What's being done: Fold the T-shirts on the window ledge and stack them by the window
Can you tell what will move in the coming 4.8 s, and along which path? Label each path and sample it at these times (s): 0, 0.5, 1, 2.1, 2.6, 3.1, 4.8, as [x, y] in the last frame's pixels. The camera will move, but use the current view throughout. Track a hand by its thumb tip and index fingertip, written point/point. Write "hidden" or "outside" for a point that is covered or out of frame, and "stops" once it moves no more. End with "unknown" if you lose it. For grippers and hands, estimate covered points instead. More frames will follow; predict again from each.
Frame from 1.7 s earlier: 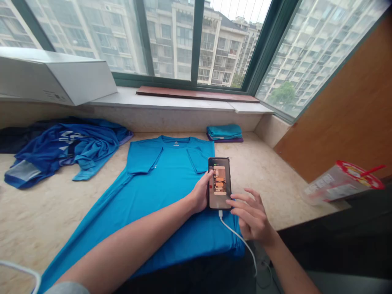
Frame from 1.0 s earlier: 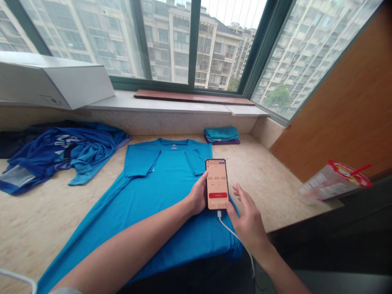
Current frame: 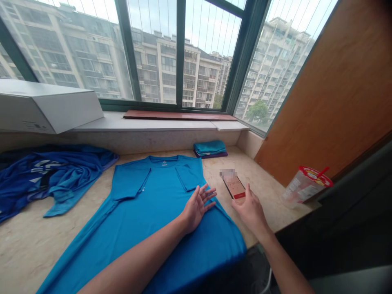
smartphone with charging cable: [235, 187] [240, 188] [239, 188] [241, 195] stops
turquoise T-shirt: [156, 219] [156, 219] [156, 219] [159, 214] [145, 214] [136, 246] [139, 220]
left hand: [199, 185]/[208, 183] [199, 185]/[210, 184] [192, 191]/[200, 195] [128, 169]/[129, 169] [112, 143]/[114, 140] [95, 229]/[105, 220] [60, 233]/[86, 225]
right hand: [234, 198]/[247, 182] [240, 198]/[251, 185] [238, 199]/[247, 188] [184, 164]/[185, 160] [186, 142]/[184, 140] [189, 201]/[190, 200] [195, 227]/[192, 224]

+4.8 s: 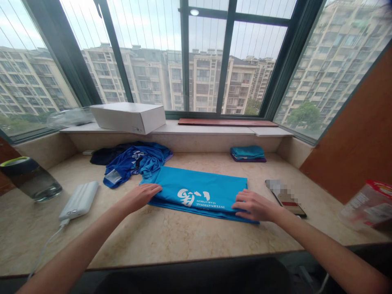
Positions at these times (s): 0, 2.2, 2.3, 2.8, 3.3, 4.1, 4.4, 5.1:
turquoise T-shirt: [199, 194] [221, 227] [216, 222] [218, 210] [217, 210] [221, 225] [218, 216] [215, 214]
left hand: [151, 193]/[162, 193] [187, 236]/[193, 227] [198, 198]/[198, 197] [195, 178]/[197, 172] [207, 196]/[209, 185] [191, 261]/[205, 252] [195, 218]/[195, 212] [200, 222]/[211, 214]
right hand: [237, 213]/[234, 210] [244, 249]/[235, 251] [237, 215]/[231, 218] [235, 186]/[235, 189] [221, 196]/[223, 184] [254, 257]/[238, 250] [243, 225]/[239, 228] [232, 239]/[224, 215]

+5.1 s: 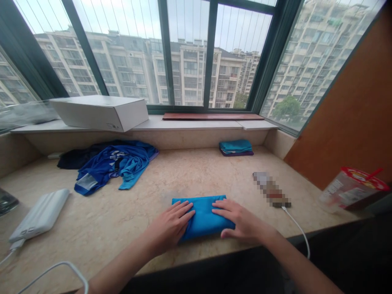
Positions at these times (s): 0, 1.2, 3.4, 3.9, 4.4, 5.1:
turquoise T-shirt: [201, 217] [211, 172] [236, 148] stops
blue Yantai Marathon T-shirt: [113, 165] [113, 165] [143, 178] [208, 199] [197, 229] [180, 231]
left hand: [187, 225]/[198, 215] [195, 183]/[190, 179] [173, 184]/[175, 180] [170, 221]/[173, 210] [186, 222]/[188, 201] [151, 215]/[152, 192]
right hand: [220, 239]/[212, 215] [236, 166]/[218, 168] [199, 195]/[194, 183] unknown

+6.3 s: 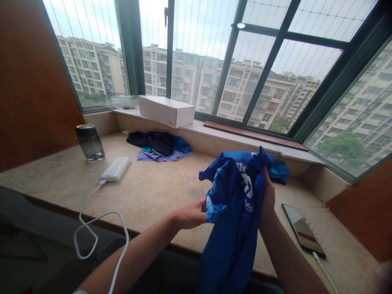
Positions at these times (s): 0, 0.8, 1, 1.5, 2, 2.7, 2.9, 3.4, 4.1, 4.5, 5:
blue Yantai Marathon T-shirt: [236, 208] [228, 214] [230, 213] [218, 222] [211, 216] [219, 208] [210, 209] [208, 213] stops
left hand: [216, 220]/[227, 205] [213, 194]/[213, 188] [223, 189]/[222, 178] [203, 180]/[204, 172] [194, 182]/[186, 186] [173, 143]/[170, 149] [179, 153]/[175, 152] [196, 178]/[193, 170] [195, 171]/[190, 164] [194, 172]/[188, 163] [193, 171]/[187, 163]
right hand: [260, 165]/[238, 165] [260, 170]/[244, 171] [255, 173]/[238, 177] unknown

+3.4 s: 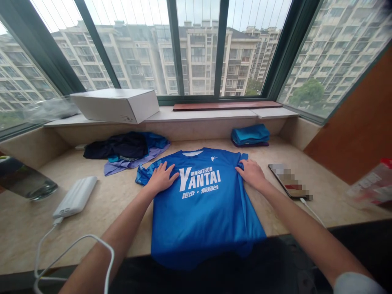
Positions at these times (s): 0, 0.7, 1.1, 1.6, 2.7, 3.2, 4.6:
blue Yantai Marathon T-shirt: [202, 203] [202, 202] [203, 203] [203, 203] [201, 203] [202, 201] [199, 191]
left hand: [179, 174]/[174, 165] [176, 166]/[170, 160] [175, 167]/[167, 160] [174, 167]/[166, 160] [159, 155]/[164, 151] [174, 185]/[173, 179] [172, 153]/[173, 151]
right hand: [236, 167]/[238, 164] [209, 163]/[208, 160] [210, 169]/[212, 160] [215, 158]/[220, 152] unknown

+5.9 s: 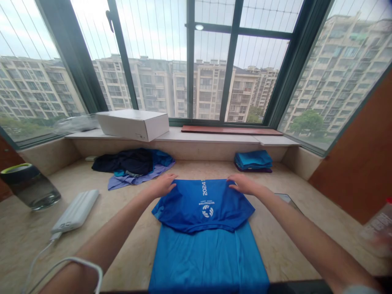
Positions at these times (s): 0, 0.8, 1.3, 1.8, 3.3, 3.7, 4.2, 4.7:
blue Yantai Marathon T-shirt: [205, 229] [200, 200] [200, 209] [199, 207] [200, 217] [203, 237] [208, 236] [206, 223]
left hand: [175, 184]/[179, 179] [163, 181]/[168, 177] [166, 235]/[173, 222] [160, 221]/[171, 218] [177, 245]/[184, 229] outside/[195, 280] [187, 223]/[190, 216] [200, 247]/[203, 223]
right hand: [230, 187]/[226, 184] [240, 182]/[237, 180] [240, 236]/[232, 223] [237, 218]/[236, 220] [219, 219]/[214, 208] outside/[207, 282] [229, 228]/[225, 228] [226, 269]/[214, 239]

